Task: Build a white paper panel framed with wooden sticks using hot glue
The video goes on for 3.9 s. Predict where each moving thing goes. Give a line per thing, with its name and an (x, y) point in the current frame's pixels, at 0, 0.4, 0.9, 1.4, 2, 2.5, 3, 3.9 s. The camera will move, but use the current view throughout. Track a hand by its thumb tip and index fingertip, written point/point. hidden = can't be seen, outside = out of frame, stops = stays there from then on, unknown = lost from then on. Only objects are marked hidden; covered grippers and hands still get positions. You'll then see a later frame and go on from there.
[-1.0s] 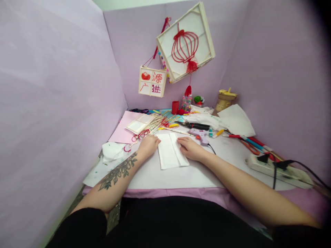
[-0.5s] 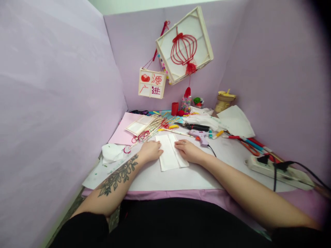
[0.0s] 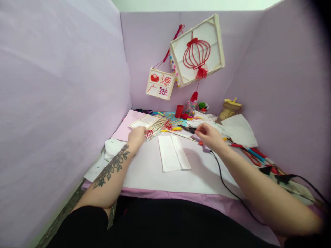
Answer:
thin wooden stick: hidden hidden hidden hidden hidden (156, 114) (172, 111) (164, 118)
left hand: (142, 135)/(144, 135) (137, 139)/(137, 139) (150, 138)/(151, 138) (143, 134)/(146, 134) (147, 139)/(147, 139) (143, 127)/(144, 129) (151, 130)/(151, 132) (157, 132)/(157, 137)
right hand: (197, 132)/(197, 133) (171, 133)/(169, 136) (179, 128)/(179, 130) (178, 129)/(175, 127) (183, 130)/(181, 130) (174, 128)/(172, 124) (172, 109)/(172, 109) (215, 146)/(215, 149)

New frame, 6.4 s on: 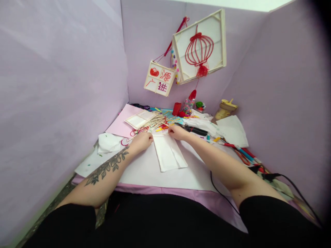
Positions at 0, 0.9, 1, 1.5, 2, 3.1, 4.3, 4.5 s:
thin wooden stick: (160, 134) (173, 168) (173, 168) (176, 167) (175, 166) (225, 159) stops
thin wooden stick: hidden hidden hidden hidden hidden (164, 136) (177, 135) (176, 137)
left hand: (152, 140)/(152, 143) (164, 158)/(161, 155) (164, 159)/(161, 156) (163, 157)/(160, 155) (142, 131)/(143, 133) (159, 137)/(158, 140) (162, 139)/(163, 140) (164, 141)/(165, 143)
right hand: (171, 133)/(169, 135) (184, 163)/(182, 166) (184, 163)/(181, 167) (193, 165)/(186, 164) (185, 162)/(184, 163) (185, 176)/(175, 174) (193, 128)/(190, 131) (189, 131)/(186, 133)

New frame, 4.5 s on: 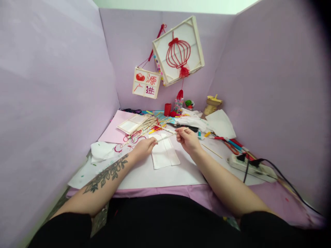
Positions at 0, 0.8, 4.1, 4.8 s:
thin wooden stick: (167, 137) (172, 135) (161, 143) (168, 162)
left hand: (156, 143)/(158, 144) (135, 131)/(135, 128) (150, 146)/(153, 147) (153, 163)/(160, 161)
right hand: (177, 130)/(175, 132) (191, 124)/(185, 129) unknown

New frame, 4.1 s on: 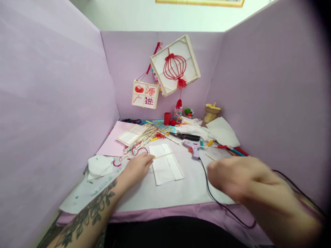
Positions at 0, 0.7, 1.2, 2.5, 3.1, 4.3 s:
thin wooden stick: (163, 156) (171, 177) (172, 177) (169, 179) stops
left hand: (151, 159)/(154, 160) (155, 179)/(162, 175) (155, 181)/(161, 177) (155, 181)/(161, 180) (156, 181)/(159, 183) (155, 182)/(158, 185)

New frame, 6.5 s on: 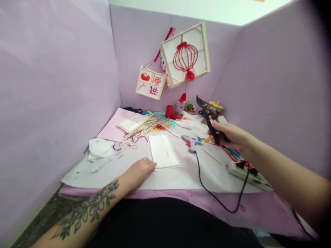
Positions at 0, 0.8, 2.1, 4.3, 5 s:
black and red pruning shears: (193, 125) (179, 185) (180, 182) (178, 128) (185, 129)
left hand: (155, 169)/(156, 171) (154, 169)/(154, 172) (157, 165)/(156, 169) (150, 130)/(151, 127) (141, 139)/(145, 140)

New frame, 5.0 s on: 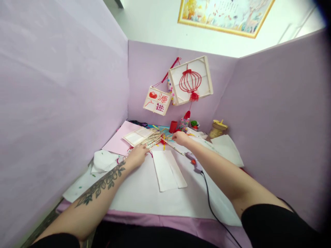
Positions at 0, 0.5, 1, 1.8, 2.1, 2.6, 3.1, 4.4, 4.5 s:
thin wooden stick: hidden hidden (159, 133) (181, 135) (177, 175) (166, 173) (165, 184) (172, 185) (173, 185)
left hand: (146, 152)/(149, 153) (143, 157)/(146, 158) (141, 158)/(146, 159) (148, 132)/(146, 133) (156, 155)/(158, 148) (161, 177)/(163, 176) (160, 177)/(162, 174) (165, 188)/(163, 186) (165, 186)/(163, 185)
right hand: (174, 139)/(173, 140) (159, 137)/(158, 137) (160, 126)/(159, 127) (188, 140)/(186, 139) (172, 170)/(172, 171) (174, 177)/(172, 179) (172, 183)/(171, 186) (185, 187)/(177, 185) (183, 184)/(178, 184)

